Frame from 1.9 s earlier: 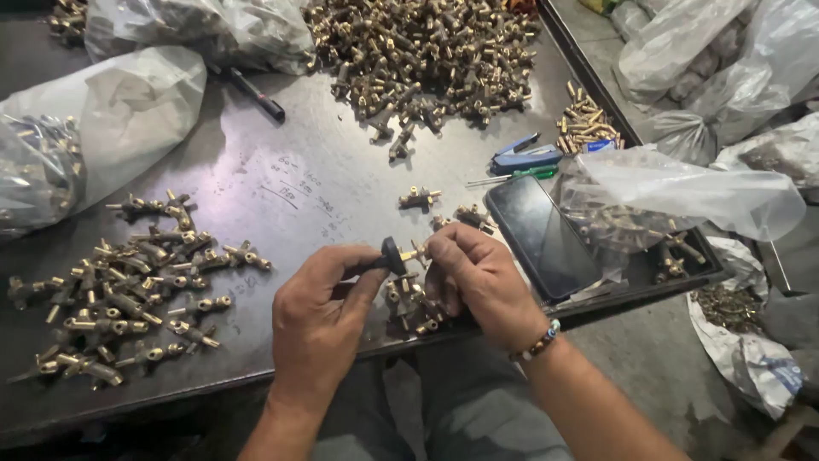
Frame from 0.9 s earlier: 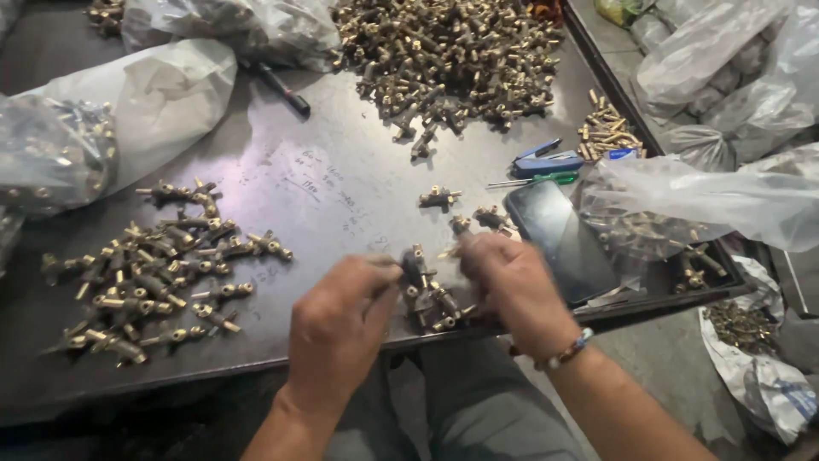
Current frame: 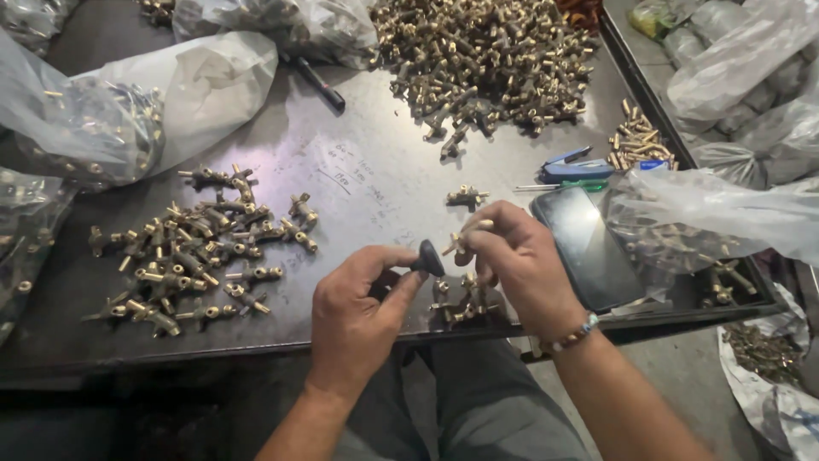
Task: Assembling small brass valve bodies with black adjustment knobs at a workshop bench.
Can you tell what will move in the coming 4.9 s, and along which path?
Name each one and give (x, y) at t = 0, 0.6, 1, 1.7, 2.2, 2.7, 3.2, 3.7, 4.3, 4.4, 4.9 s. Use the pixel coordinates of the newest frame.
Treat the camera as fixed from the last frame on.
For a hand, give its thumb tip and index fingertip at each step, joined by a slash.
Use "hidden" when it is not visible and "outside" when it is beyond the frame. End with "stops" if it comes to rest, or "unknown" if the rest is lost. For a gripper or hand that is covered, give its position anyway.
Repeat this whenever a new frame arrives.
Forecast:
black adjustment knob: (430, 259) (417, 271) (427, 267) (419, 251) (421, 249) (427, 265) (441, 264) (410, 247) (424, 250) (430, 253) (434, 255)
brass valve body: (463, 239) (439, 271) (446, 266) (292, 283) stops
brass valve body: (466, 197) (466, 197) (466, 197) (457, 193) (452, 240) (446, 266) (458, 261) hidden hidden hidden hidden
brass valve body: hidden hidden hidden hidden hidden (491, 224) (491, 224) (468, 230) (459, 255) (462, 249) (441, 257)
left hand: (419, 277)/(412, 258) (401, 267)/(408, 260) (413, 284)/(411, 267) (408, 271)/(398, 254) (409, 265)/(400, 249) (410, 269)/(412, 252) (426, 280)/(426, 261) (403, 259)/(391, 253) (412, 261)/(409, 248) (417, 264)/(416, 249) (420, 267)/(418, 250)
right hand: (466, 245)/(462, 241) (451, 280)/(447, 264) (454, 260)/(450, 261) (451, 195)/(456, 181) (470, 243)/(462, 235) (457, 277)/(450, 261) (466, 257)/(455, 256) (447, 229)/(459, 215) (481, 240)/(480, 245) (480, 236)/(475, 237) (461, 258)/(454, 245)

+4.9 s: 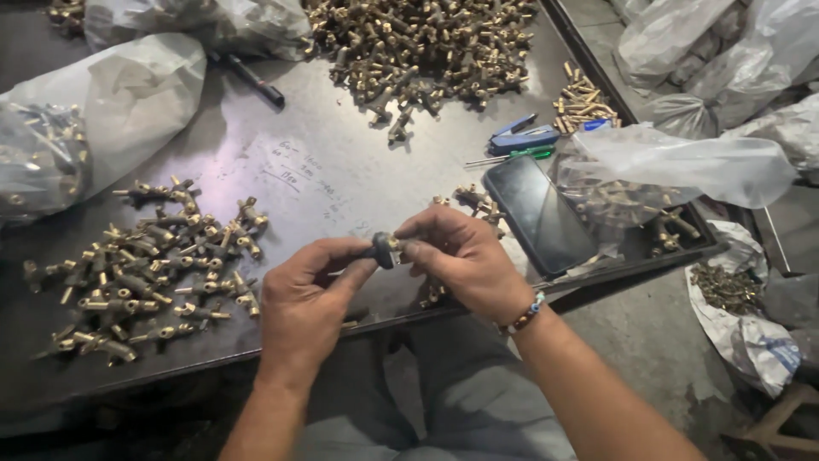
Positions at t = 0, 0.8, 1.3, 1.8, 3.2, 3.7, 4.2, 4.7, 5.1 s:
black adjustment knob: (383, 250) (356, 245) (379, 264) (374, 251) (372, 263) (390, 262) (333, 236) (364, 242) (391, 256)
brass valve body: (401, 248) (404, 195) (263, 238) (263, 238) (263, 238) (263, 238) hidden hidden hidden
brass valve body: hidden (436, 283) (428, 275) (427, 231) (431, 267) (423, 260) (452, 205) (321, 241) (321, 241)
brass valve body: hidden hidden hidden hidden (473, 215) (465, 215) (458, 215) (452, 215) (417, 245)
left hand: (369, 264)/(366, 247) (347, 261)/(334, 251) (373, 278)/(363, 266) (362, 266)/(356, 254) (351, 262)/(358, 255) (378, 275)/(369, 260) (326, 253)/(310, 241) (355, 256)/(342, 247) (379, 271)/(368, 257)
right hand: (411, 249)/(404, 237) (414, 197)/(406, 201) (419, 288)/(442, 270) (415, 238)/(407, 224) (419, 268)/(409, 254) (414, 249)/(409, 252) (432, 201)/(424, 194) (456, 202)/(465, 195) (440, 243)/(434, 232)

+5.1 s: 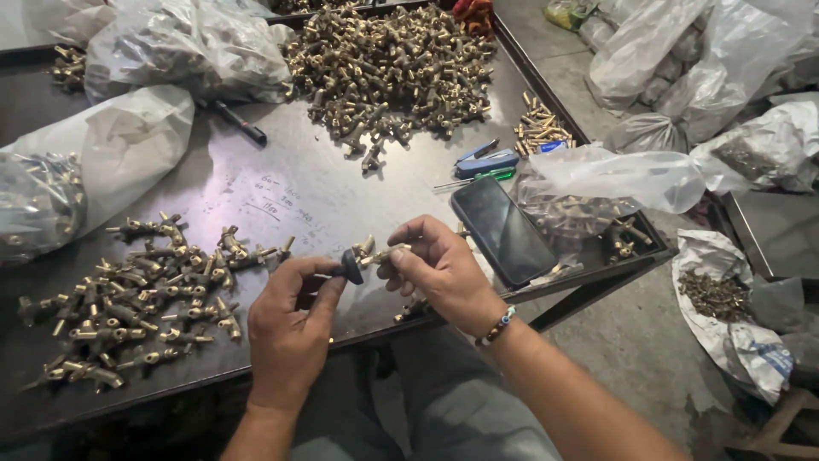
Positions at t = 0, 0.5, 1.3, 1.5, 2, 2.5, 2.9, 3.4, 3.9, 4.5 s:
black adjustment knob: (351, 266) (361, 272) (362, 273) (366, 274) (317, 257) (331, 256) (344, 265) (361, 275) (355, 275) (347, 264)
brass valve body: (372, 255) (373, 260) (371, 258) (370, 259) (360, 251) (278, 256) stops
brass valve body: hidden hidden hidden hidden hidden (369, 250) (381, 253) (383, 270) (378, 269) (375, 255)
left hand: (341, 280)/(330, 268) (347, 285)/(344, 271) (349, 287)/(346, 272) (353, 291)/(349, 279) (316, 273)/(297, 266) (325, 273)/(311, 265) (335, 278)/(326, 270) (349, 288)/(343, 272) (345, 290)/(342, 271) (339, 280)/(328, 268)
right hand: (396, 253)/(392, 244) (391, 276)/(383, 266) (388, 267)/(384, 259) (392, 260)/(389, 259) (379, 237)/(368, 205) (376, 252)/(371, 244) (399, 253)/(389, 248) (392, 270)/(381, 262) (388, 266)/(380, 261) (384, 241)/(374, 240)

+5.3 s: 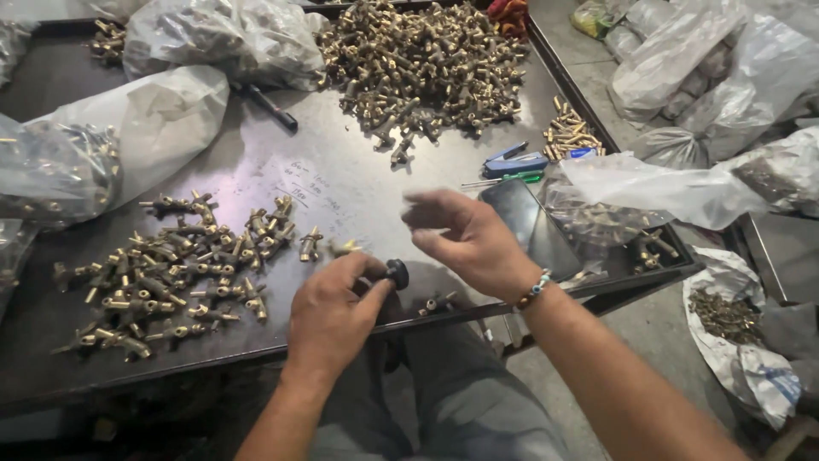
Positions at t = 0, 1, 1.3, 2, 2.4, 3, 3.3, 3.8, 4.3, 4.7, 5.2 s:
black adjustment knob: (397, 273) (393, 267) (391, 262) (402, 269) (398, 268) (397, 260) (404, 263) (416, 286) (410, 296) (391, 258) (396, 268)
brass valve body: (346, 250) (330, 237) stops
brass valve body: (438, 305) (438, 273) (424, 246) (422, 269) (421, 267) (432, 234) (324, 189) hidden hidden hidden hidden
brass valve body: (493, 237) (493, 237) (493, 237) (493, 237) (493, 237) (492, 240) (491, 241) (490, 244) (464, 238) (424, 247) (417, 265)
left hand: (388, 284)/(379, 273) (387, 277)/(378, 268) (380, 274)/(372, 262) (387, 281)/(385, 268) (388, 284)/(387, 264) (384, 277)/(378, 261) (392, 277)/(385, 266) (412, 291)/(412, 279) (412, 294)/(412, 288) (377, 269)/(374, 258) (382, 277)/(376, 260)
right hand: (421, 236)/(411, 210) (430, 288)/(430, 273) (439, 238)/(441, 239) (426, 273)/(421, 262) (422, 269)/(417, 258) (438, 227)/(434, 229) (423, 209)/(409, 158) (493, 251)/(492, 244) (454, 245)/(459, 237) (438, 248)/(428, 241) (426, 267)/(416, 263)

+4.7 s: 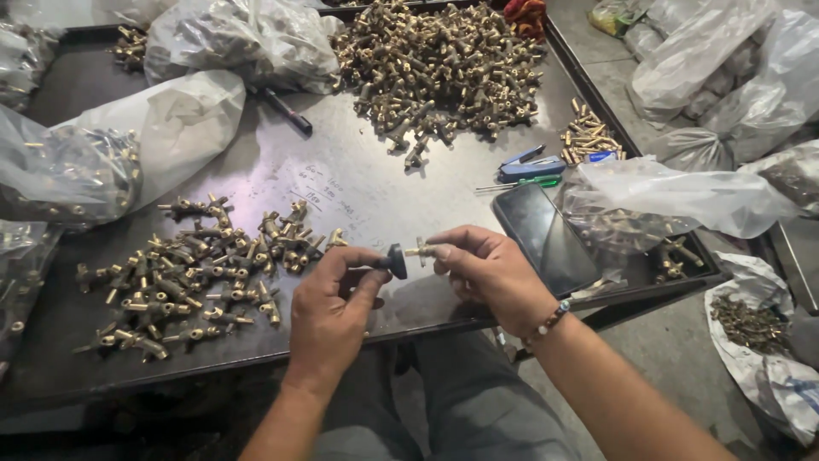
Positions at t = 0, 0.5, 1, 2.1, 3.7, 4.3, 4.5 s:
black adjustment knob: (395, 261) (400, 271) (398, 274) (425, 311) (401, 278) (404, 271) (403, 269)
brass valve body: (429, 251) (422, 269) (421, 269) (311, 233) hidden hidden hidden
bunch of brass valve bodies: hidden hidden hidden (430, 142) (390, 171) (427, 187) (427, 187)
left hand: (382, 273)/(378, 261) (386, 280)/(381, 263) (386, 287)/(384, 271) (409, 320)/(409, 305) (396, 288)/(383, 283) (383, 286)/(376, 281) (380, 283)/(373, 277)
right hand: (444, 251)/(433, 244) (430, 271)/(421, 266) (421, 268)/(422, 277) (330, 279)/(308, 217) (347, 167)/(333, 141) (297, 103)/(303, 83) (313, 110)/(322, 101)

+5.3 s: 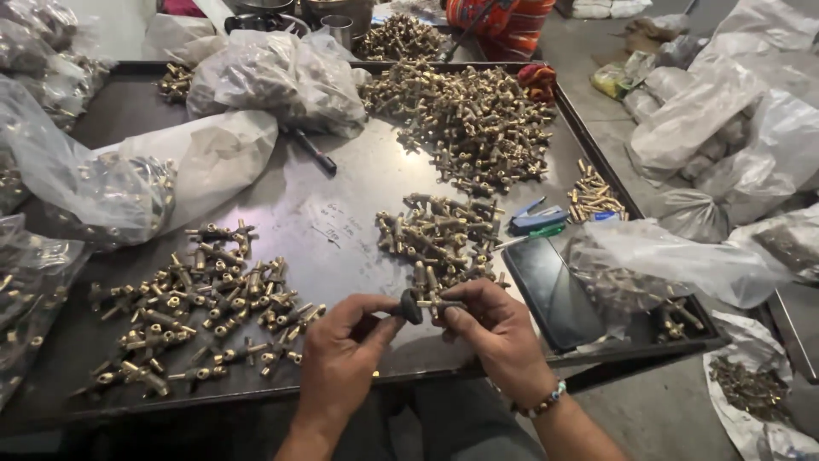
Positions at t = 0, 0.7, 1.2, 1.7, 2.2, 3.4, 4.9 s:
black adjustment knob: (409, 306) (423, 336) (423, 341) (425, 337) (429, 338) (413, 331) (441, 360)
brass valve body: (435, 303) (450, 338) (448, 341) (453, 339) (448, 261) hidden hidden
brass valve body: hidden hidden hidden hidden (470, 330) (448, 360) (463, 369)
left hand: (397, 321)/(394, 308) (409, 347)/(410, 330) (411, 352)/(407, 332) (412, 353)/(410, 336) (417, 353)/(412, 337) (405, 348)/(396, 336) (428, 375)/(427, 353)
right hand: (452, 312)/(446, 301) (460, 346)/(456, 332) (450, 348)/(445, 334) (455, 341)/(451, 328) (462, 270)/(456, 252) (451, 356)/(438, 343) (462, 370)/(457, 353)

